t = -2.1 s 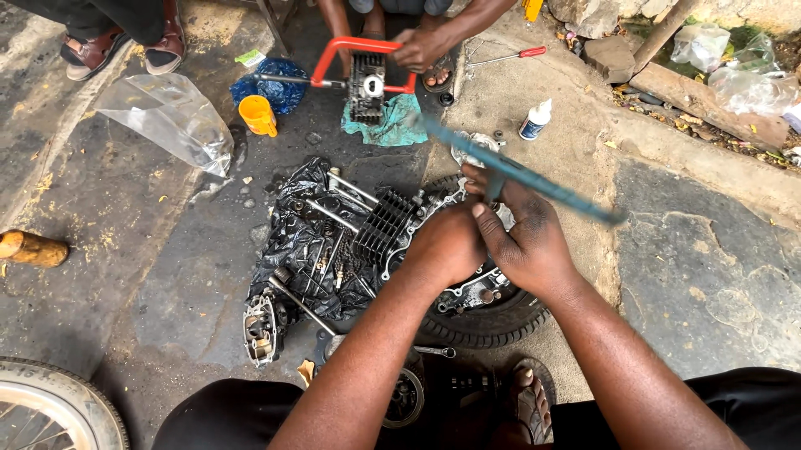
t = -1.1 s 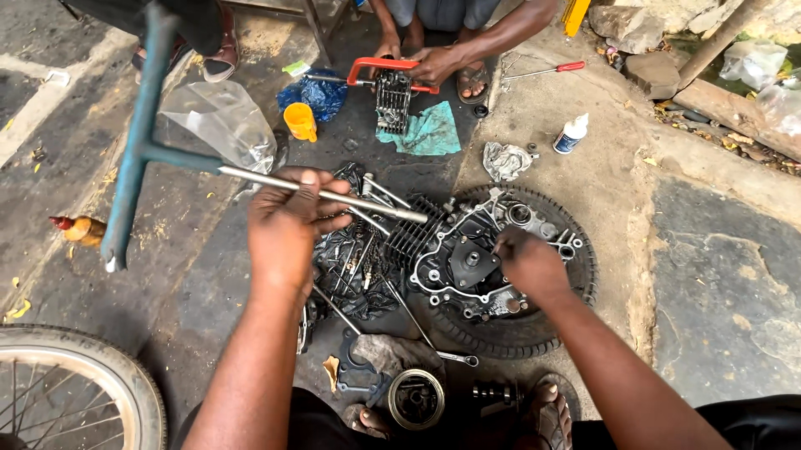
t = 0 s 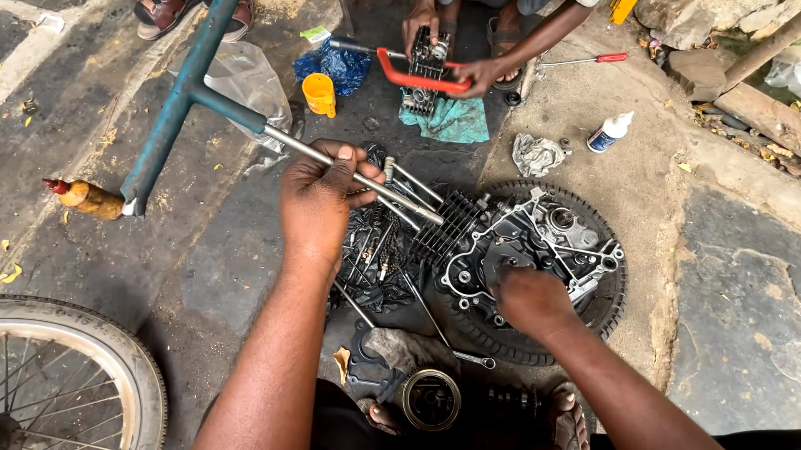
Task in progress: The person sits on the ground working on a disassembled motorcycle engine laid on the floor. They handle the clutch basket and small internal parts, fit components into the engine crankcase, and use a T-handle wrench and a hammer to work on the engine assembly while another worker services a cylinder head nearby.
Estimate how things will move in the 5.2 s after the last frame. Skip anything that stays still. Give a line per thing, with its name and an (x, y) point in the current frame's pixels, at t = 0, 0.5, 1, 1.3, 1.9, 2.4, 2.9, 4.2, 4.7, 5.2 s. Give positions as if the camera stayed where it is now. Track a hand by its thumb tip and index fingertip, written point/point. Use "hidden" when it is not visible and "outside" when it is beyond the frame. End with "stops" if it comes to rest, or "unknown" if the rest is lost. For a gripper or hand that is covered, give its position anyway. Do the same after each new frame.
T-handle socket wrench with teal handle: (272, 131) (274, 132) (274, 131) (275, 133) (277, 133) (277, 133) (279, 134) (285, 134) (319, 157) (361, 176)
right hand: (500, 289)/(507, 282) (506, 291)/(502, 281) (489, 285)/(510, 287) (487, 281)/(503, 275) (493, 288)/(502, 280) (498, 290)/(497, 281) (485, 285)/(502, 284) (473, 283)/(493, 268) (477, 288)/(489, 271) (471, 280)/(485, 264)

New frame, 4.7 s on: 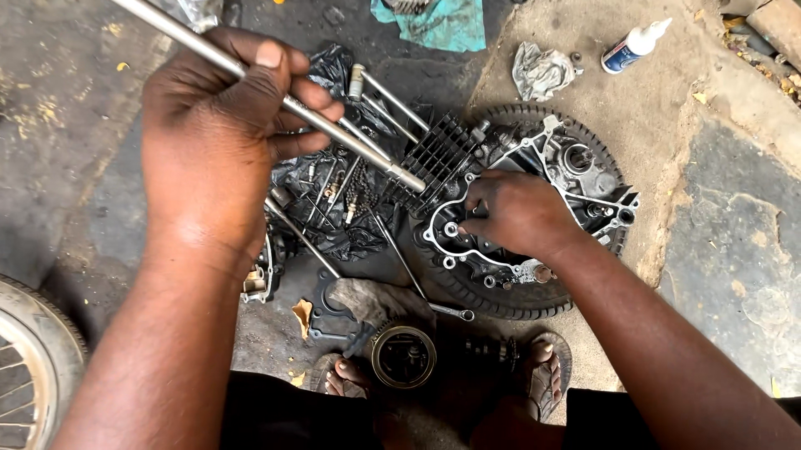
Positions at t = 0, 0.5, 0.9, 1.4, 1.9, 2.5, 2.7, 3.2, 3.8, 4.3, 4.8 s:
T-handle socket wrench with teal handle: (213, 53) (294, 91) (299, 90) (277, 79) (225, 33) outside outside outside (241, 38) (254, 47) (259, 49)
left hand: (268, 53)/(288, 67) (276, 38)/(304, 56) (280, 26)/(309, 54) (277, 37)/(301, 53) (281, 38)/(302, 48) (274, 32)/(295, 45) (279, 30)/(300, 46) (281, 32)/(302, 44) (291, 40)/(309, 51) stops
right hand: (464, 235)/(478, 213) (457, 225)/(474, 205) (455, 223)/(472, 200) (483, 184)/(495, 182) (498, 199)/(507, 185) (503, 187)/(520, 187) (495, 188)/(515, 186) (496, 191)/(516, 187) (491, 193)/(516, 195) (495, 191)/(515, 196) (493, 197)/(511, 192)

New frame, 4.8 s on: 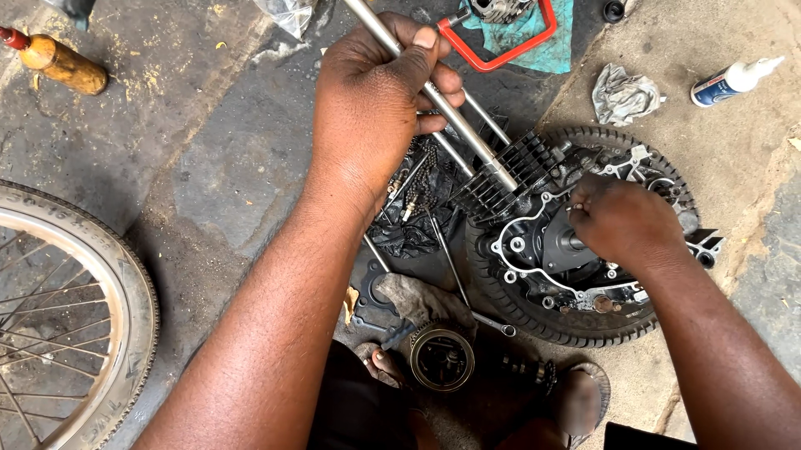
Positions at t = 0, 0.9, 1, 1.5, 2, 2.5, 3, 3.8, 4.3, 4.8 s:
T-handle socket wrench with teal handle: (390, 41) (419, 75) (422, 80) (430, 92) (430, 89) (448, 110) (457, 120) (458, 121) (460, 120) (442, 101)
left hand: (426, 38)/(438, 50) (426, 36)/(437, 47) (427, 34)/(438, 50) (430, 37)/(445, 53) (431, 35)/(447, 57) (429, 43)/(444, 61) (421, 38)/(446, 59) (421, 41)/(446, 64) (431, 41)/(451, 59) (442, 37)/(453, 54)
right hand: (563, 212)/(581, 210) (561, 208)/(584, 213) (562, 207)/(582, 214) (572, 215)/(578, 212) (579, 211)/(592, 210) (461, 382)/(445, 377) (436, 381)/(415, 361) (435, 346)/(418, 335) (436, 349)/(407, 341) (434, 350)/(413, 347)

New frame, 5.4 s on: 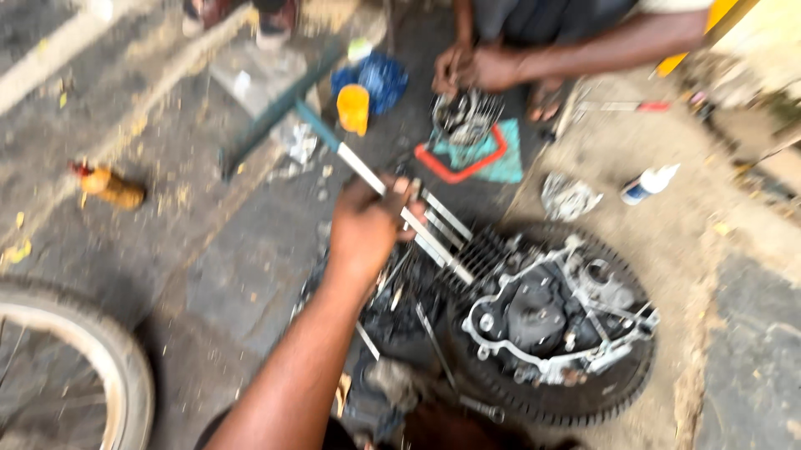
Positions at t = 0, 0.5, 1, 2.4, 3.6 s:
T-handle socket wrench with teal handle: (344, 153) (364, 155) (386, 177) (426, 216) (423, 225)
left hand: (402, 184)/(411, 191) (407, 172)/(413, 180) (407, 173)/(415, 181) (416, 178)/(425, 181) (412, 185)/(421, 188)
right hand: (432, 420)/(417, 404) (446, 384)/(435, 378) outside/(463, 442) outside/(457, 449) outside

